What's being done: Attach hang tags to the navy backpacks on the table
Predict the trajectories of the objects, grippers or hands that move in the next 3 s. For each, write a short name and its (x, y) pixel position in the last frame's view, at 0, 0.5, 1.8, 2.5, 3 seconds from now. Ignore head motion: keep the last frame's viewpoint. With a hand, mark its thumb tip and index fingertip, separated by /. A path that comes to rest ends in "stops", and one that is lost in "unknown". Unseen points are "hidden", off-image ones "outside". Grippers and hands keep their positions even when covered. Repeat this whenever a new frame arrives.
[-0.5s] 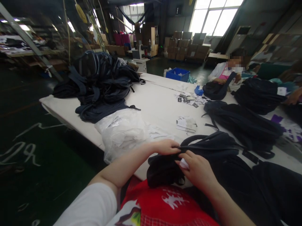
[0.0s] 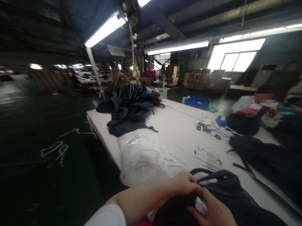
navy backpack: (201, 198) (207, 196) (202, 205) (191, 197) (229, 210)
small white packet: (201, 206) (203, 205) (212, 205) (242, 190) outside
left hand: (200, 192)/(199, 192) (199, 192)/(198, 193) (204, 188)/(198, 196) (202, 173)/(196, 173) (222, 184)/(214, 193)
right hand: (197, 209)/(195, 195) (192, 197)/(184, 185) (213, 202)/(211, 208) (239, 185)/(235, 191) (288, 213)/(297, 212)

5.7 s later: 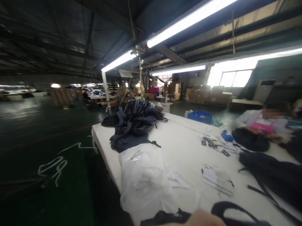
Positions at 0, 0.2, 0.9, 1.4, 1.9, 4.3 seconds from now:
navy backpack: (208, 218) outside outside (201, 208) (192, 200) (194, 198)
left hand: outside (216, 201)/(218, 210) (217, 187)/(217, 193) (180, 173)/(181, 176) (187, 190)/(185, 178) unknown

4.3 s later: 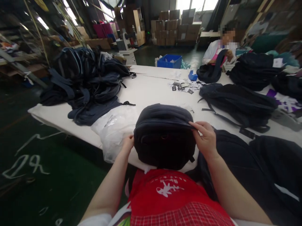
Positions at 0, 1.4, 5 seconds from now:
navy backpack: (164, 137) (254, 75) (258, 89)
navy backpack: (94, 112) (94, 112) (183, 144)
right hand: (194, 128)/(189, 123) (258, 91)/(258, 94) (213, 152)/(207, 147)

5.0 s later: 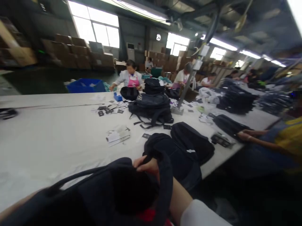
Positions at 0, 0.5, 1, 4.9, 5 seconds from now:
navy backpack: (94, 198) (79, 194) (68, 192) hidden hidden

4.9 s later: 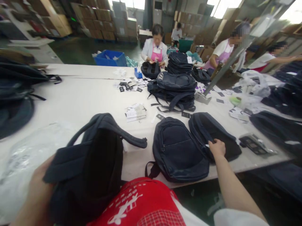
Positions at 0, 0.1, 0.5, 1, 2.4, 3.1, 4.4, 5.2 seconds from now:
navy backpack: hidden hidden (90, 182) (69, 191) (85, 185) (93, 175) (116, 158) (152, 137)
right hand: (210, 142)/(214, 141) (198, 135)/(202, 132) (116, 166)/(107, 147) (77, 185)/(63, 168) (95, 167)/(99, 140) (98, 170)/(99, 149) (126, 137)/(127, 119) (186, 142)/(185, 130)

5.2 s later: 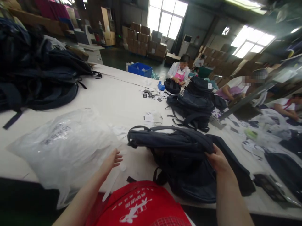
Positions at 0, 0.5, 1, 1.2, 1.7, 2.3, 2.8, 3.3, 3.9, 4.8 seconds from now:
navy backpack: (172, 141) (178, 160) (174, 147) (169, 144) (162, 152) (170, 159) (169, 160) (162, 155) (148, 151) (150, 153)
right hand: (206, 153)/(205, 143) (208, 164)/(211, 157) (205, 136)/(207, 135) (198, 129)/(200, 131) (178, 161)/(179, 157) (193, 175)/(193, 175) (194, 155)/(193, 153) unknown

